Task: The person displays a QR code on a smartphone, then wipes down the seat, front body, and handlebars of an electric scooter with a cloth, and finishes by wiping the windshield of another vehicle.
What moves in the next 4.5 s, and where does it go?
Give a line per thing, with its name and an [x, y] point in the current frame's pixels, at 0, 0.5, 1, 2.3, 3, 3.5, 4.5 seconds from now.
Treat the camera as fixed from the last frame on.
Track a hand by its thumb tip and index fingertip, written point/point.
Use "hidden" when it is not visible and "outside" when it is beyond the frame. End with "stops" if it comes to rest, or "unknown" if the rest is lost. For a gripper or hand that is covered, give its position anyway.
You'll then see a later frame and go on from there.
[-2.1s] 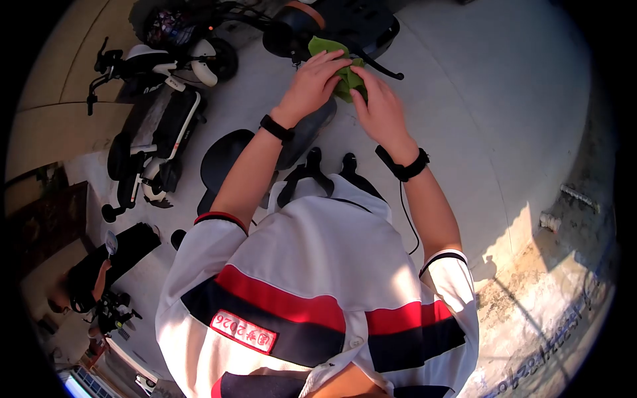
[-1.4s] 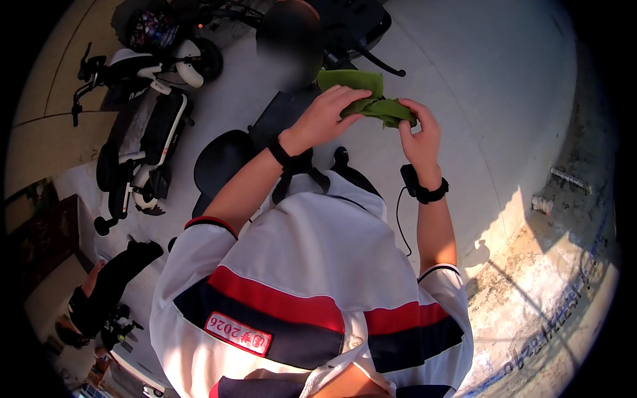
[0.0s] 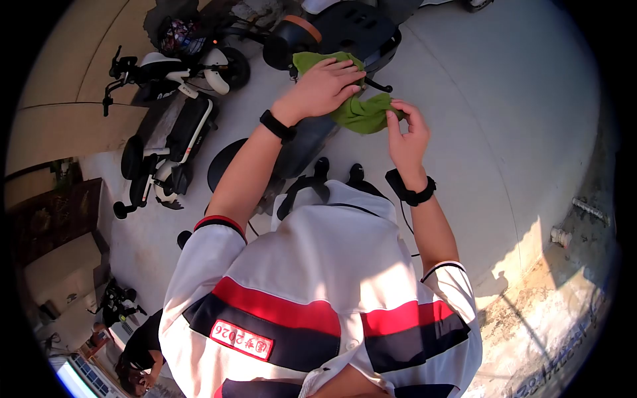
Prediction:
green cleaning cloth: [353, 109] [357, 110] [328, 118] [323, 103] [341, 106] [338, 100] [298, 84]
left hand: [356, 89]/[363, 74] [339, 107]/[353, 91] [301, 109]/[292, 104] [274, 93]/[276, 85] [285, 64]/[289, 64] [285, 57]/[284, 51] [254, 59]/[259, 56]
right hand: [389, 112]/[393, 106] [390, 120]/[397, 114] [371, 122]/[371, 117] [367, 109]/[367, 97] [395, 130]/[406, 125] [399, 134]/[406, 131] [341, 109]/[345, 101]

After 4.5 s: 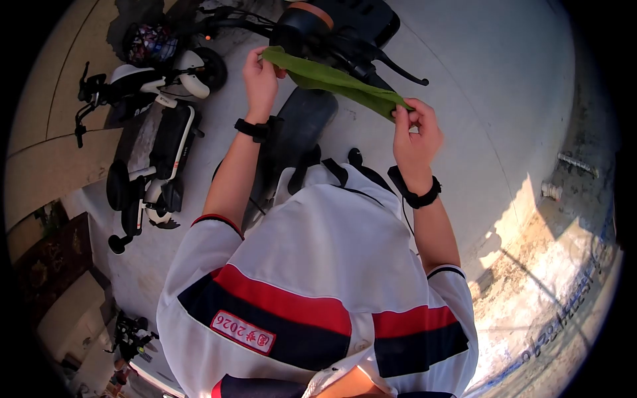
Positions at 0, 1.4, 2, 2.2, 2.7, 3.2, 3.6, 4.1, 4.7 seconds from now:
green cleaning cloth: [338, 82] [322, 76] [320, 67] [323, 73] [329, 61] [326, 65] [330, 64] [403, 112] [443, 108]
left hand: [270, 53]/[274, 50] [318, 60]/[313, 33] [304, 50]/[283, 29] [310, 69]/[298, 45] [301, 40]/[279, 21] [308, 61]/[288, 39] [318, 33]/[312, 15] [316, 79]/[316, 70] [383, 99]/[378, 94]
right hand: [399, 111]/[405, 104] [346, 108]/[356, 84] [343, 107]/[354, 76] [350, 105]/[364, 75] [350, 84]/[365, 50] [349, 85]/[344, 53] [375, 108]/[374, 88] [460, 123]/[465, 117] [486, 98]/[484, 96]

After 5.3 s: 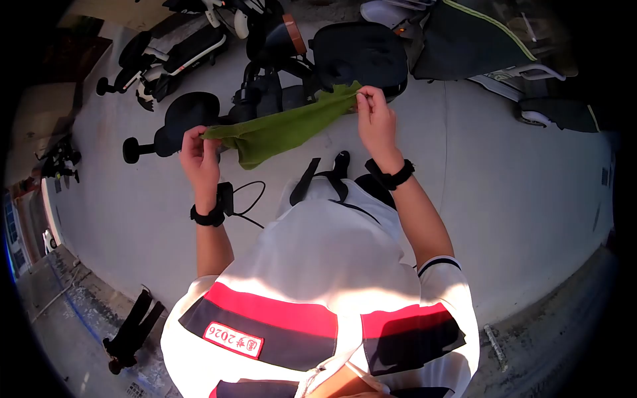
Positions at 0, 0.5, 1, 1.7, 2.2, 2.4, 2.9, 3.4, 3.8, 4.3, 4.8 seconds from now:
green cleaning cloth: [283, 128] [313, 113] [383, 84] [361, 76] [358, 76] [371, 66] [376, 55] [351, 59] [342, 59] [332, 65] [339, 53]
left hand: [209, 133]/[208, 128] [254, 170]/[254, 167] [342, 126]/[340, 129] [325, 85]/[319, 83] [355, 87]/[335, 72] [368, 83]/[348, 65] [378, 70]/[360, 53] [348, 77]/[323, 66] [340, 86]/[319, 73] [341, 82]/[322, 68] [340, 75]/[322, 64]
right hand: [360, 98]/[361, 93] [361, 54]/[359, 52] [416, 49]/[414, 50] [374, 70]/[371, 51] [369, 79]/[355, 62] [383, 69]/[376, 47] [383, 58]/[376, 34] [356, 55]/[343, 34] [348, 51]/[347, 31] [322, 60]/[313, 52] [341, 43]/[338, 32]

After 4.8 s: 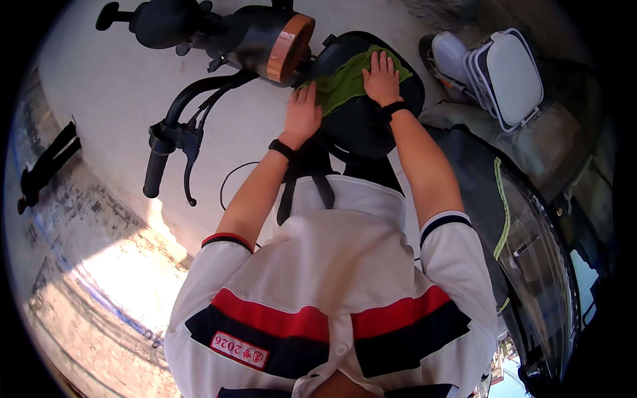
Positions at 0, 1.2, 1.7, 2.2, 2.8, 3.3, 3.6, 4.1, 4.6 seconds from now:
green cleaning cloth: [345, 81] [304, 100] [308, 99] [311, 101] [338, 103] [350, 83] [339, 80] [309, 91] [302, 102]
left hand: [318, 108]/[313, 82] [267, 113]/[264, 117] [263, 85]/[259, 87] [268, 91]/[259, 86] [305, 114]/[308, 93] [309, 100]/[298, 76] [308, 98]/[298, 75] [292, 118]/[287, 105] [291, 109]/[284, 99]
right hand: [363, 69]/[375, 52] [310, 93]/[308, 71] [328, 113]/[333, 104] [352, 97]/[358, 92] [380, 92]/[387, 91] [405, 82]/[411, 77] [374, 80]/[379, 60] [321, 71]/[315, 45] [315, 79]/[311, 68]

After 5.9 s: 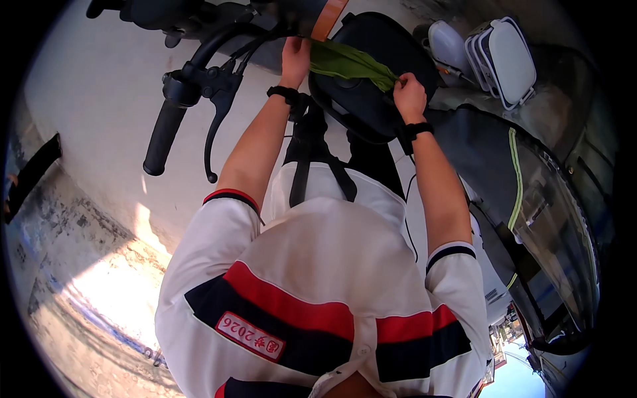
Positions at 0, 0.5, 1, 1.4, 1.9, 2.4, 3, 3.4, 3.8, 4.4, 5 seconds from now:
green cleaning cloth: [348, 63] [365, 70] [388, 116] [365, 109] [381, 121] [371, 116] [353, 109] [373, 121] [389, 117] [382, 100] [365, 91]
left hand: [306, 37]/[305, 32] [317, 70]/[311, 63] [319, 111]/[318, 116] [313, 113]/[308, 114] [348, 110]/[343, 98] [344, 118]/[341, 88] [321, 101]/[328, 90] [342, 107]/[348, 94] [352, 93]/[351, 72] [354, 95]/[357, 77] [324, 92]/[326, 75]
right hand: [396, 82]/[401, 78] [420, 84]/[424, 83] [450, 110]/[455, 104] [389, 104]/[396, 83] [412, 135]/[417, 123] [397, 129]/[404, 111] [363, 143]/[367, 127] [400, 145]/[405, 129] [418, 124]/[431, 105] [406, 101]/[421, 81] [392, 77]/[391, 58]

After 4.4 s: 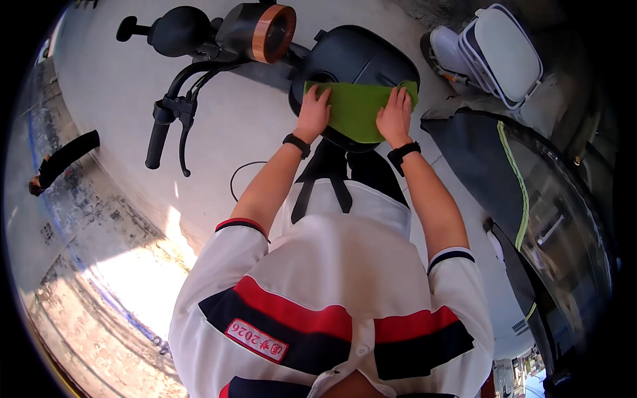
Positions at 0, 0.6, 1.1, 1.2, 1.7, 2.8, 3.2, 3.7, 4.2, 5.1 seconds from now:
green cleaning cloth: [356, 109] [337, 102] [300, 71] [292, 62] [271, 35] [265, 68] [260, 75] [259, 73] [244, 48] [233, 52]
left hand: [328, 107]/[329, 90] [299, 106]/[300, 91] [263, 100]/[261, 92] [256, 96]/[251, 88] [266, 39]/[222, 34] [256, 103]/[248, 98] [249, 97]/[244, 91] [240, 95]/[236, 89] [228, 81]/[226, 76] [239, 79]/[199, 70]
right hand: [384, 109]/[397, 86] [365, 85]/[362, 67] [351, 55]/[355, 47] [350, 41]/[354, 33] [317, 27]/[319, 16] [271, 51]/[273, 19] [275, 48]/[282, 19] [284, 46]/[291, 35] [247, 37]/[231, 28] [252, 29]/[243, 19]

